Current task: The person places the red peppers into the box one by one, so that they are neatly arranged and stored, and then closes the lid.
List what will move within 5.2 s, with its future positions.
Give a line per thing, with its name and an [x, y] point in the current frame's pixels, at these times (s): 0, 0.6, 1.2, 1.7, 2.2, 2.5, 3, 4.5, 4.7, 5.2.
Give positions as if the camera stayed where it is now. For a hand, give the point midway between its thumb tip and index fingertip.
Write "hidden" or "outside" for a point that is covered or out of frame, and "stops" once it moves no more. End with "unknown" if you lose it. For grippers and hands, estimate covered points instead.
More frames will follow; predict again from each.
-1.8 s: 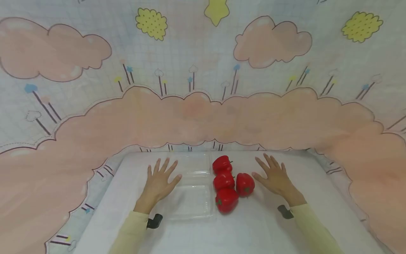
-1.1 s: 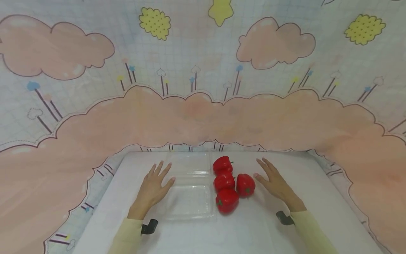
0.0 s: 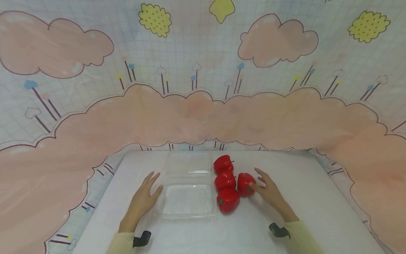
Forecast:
red bell pepper: [246, 184] [246, 184] [247, 184] [246, 184] [247, 182] [248, 180] [247, 177] [229, 178] [226, 178] [219, 179]
left hand: [156, 179] [157, 186] [158, 191] stops
right hand: [248, 175] [245, 178] [244, 179] [245, 179] [245, 178] [246, 176] [245, 174] [226, 176] [223, 176] [216, 178]

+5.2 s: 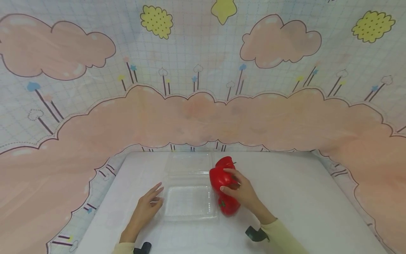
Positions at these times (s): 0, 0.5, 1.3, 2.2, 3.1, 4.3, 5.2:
red bell pepper: [221, 181] [212, 182] [198, 187] [185, 191] [176, 193] [177, 191] [177, 189]
right hand: [217, 180] [209, 183] [195, 186] [182, 189] [172, 190] [173, 189] [177, 187]

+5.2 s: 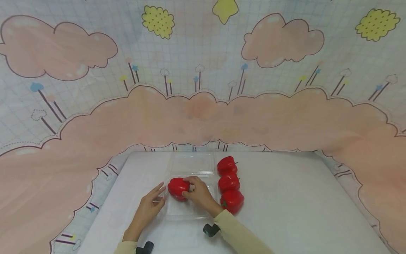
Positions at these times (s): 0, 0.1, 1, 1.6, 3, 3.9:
right hand: [179, 187] [179, 186] [179, 184] [183, 181] [211, 186] [222, 190]

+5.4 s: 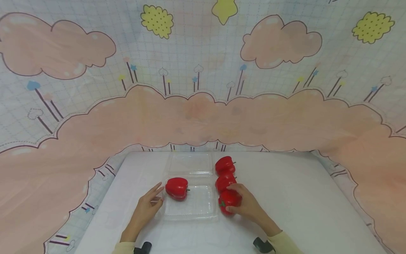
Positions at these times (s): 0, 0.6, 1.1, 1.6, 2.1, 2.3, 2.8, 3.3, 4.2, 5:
red bell pepper: [230, 202] [229, 203] [229, 204] [229, 203] [230, 203] [230, 203] [230, 203] [233, 202] [234, 196] [231, 191]

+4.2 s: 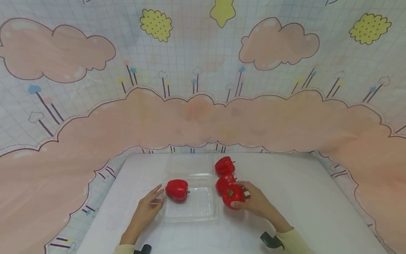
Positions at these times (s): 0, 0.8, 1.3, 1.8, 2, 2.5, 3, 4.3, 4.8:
red bell pepper: [233, 197] [231, 192] [228, 188] [227, 187] [227, 187] [226, 186] [224, 185] [214, 189] [212, 189]
right hand: [228, 193] [227, 189] [225, 186] [223, 185] [223, 185] [221, 184] [218, 185] [212, 186] [210, 185]

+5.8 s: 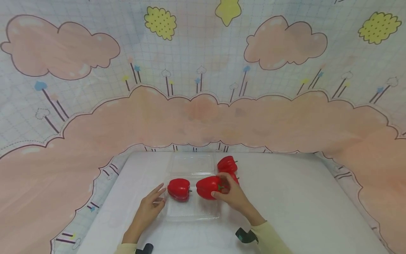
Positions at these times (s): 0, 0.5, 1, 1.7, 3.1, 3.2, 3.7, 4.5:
right hand: [210, 185] [208, 186] [203, 185] [201, 187] [201, 186] [202, 186] [205, 183] [215, 178]

